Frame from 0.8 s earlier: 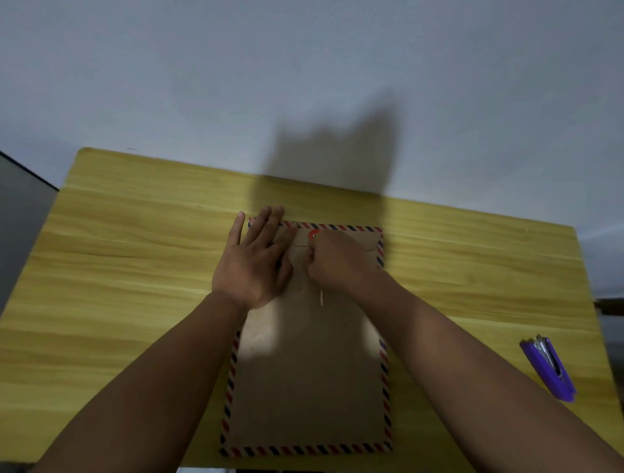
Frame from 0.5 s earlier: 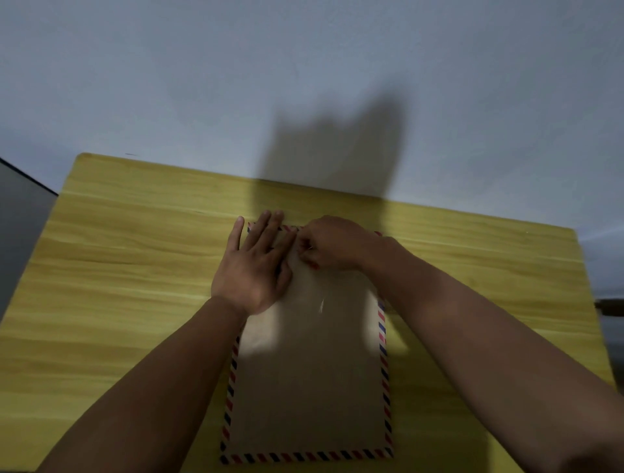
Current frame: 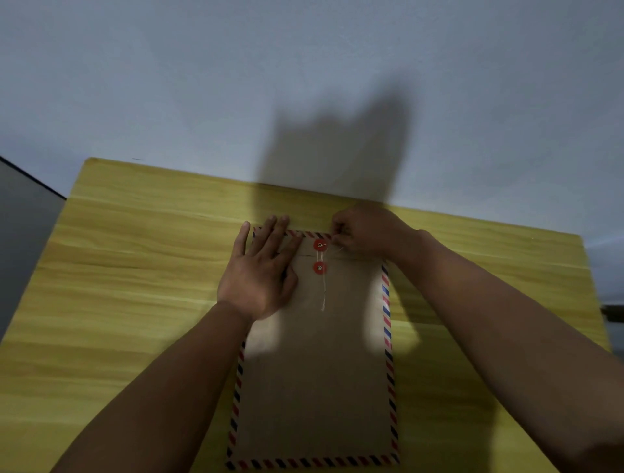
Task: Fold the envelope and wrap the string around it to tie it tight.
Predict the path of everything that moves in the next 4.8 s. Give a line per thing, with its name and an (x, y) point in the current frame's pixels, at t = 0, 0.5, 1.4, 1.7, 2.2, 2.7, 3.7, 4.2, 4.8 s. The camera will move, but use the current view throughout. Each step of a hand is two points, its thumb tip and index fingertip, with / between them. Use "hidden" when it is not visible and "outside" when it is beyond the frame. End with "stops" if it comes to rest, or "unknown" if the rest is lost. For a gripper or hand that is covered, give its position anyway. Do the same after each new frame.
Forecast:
thin white envelope string: (324, 278) (334, 273) (322, 259) (322, 261) (323, 287) (322, 256) stops
right hand: (334, 235)/(338, 234) (303, 230)/(313, 232) (344, 288)/(336, 281) (323, 282)/(320, 282) (308, 266)/(311, 271) (316, 232)/(317, 230) (327, 281)/(328, 283) (310, 258)/(305, 253) (316, 236)/(316, 238)

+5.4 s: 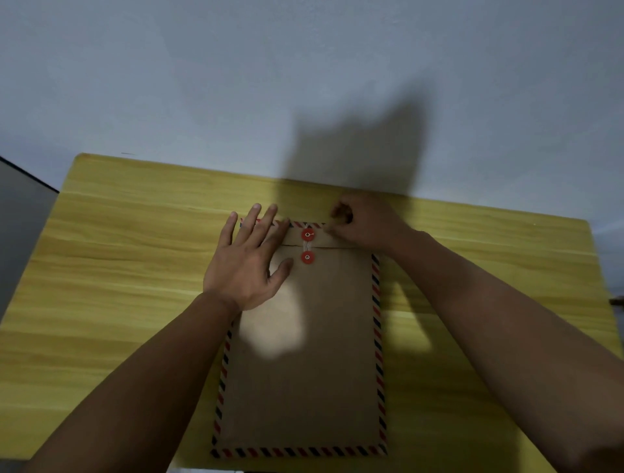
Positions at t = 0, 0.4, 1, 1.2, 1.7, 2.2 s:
brown envelope with striped border: (302, 335) (305, 347) (294, 422) (300, 455) (383, 428) (363, 317)
left hand: (288, 257)/(283, 219) (300, 271)/(286, 223) (281, 375)/(267, 313) (364, 436)/(316, 334) (317, 387)/(341, 377) (289, 311)/(285, 307)
right hand: (327, 227)/(334, 221) (392, 249)/(393, 259) (349, 376)/(351, 377) (364, 371)/(367, 370) (436, 276)/(445, 275) (434, 322)/(438, 304)

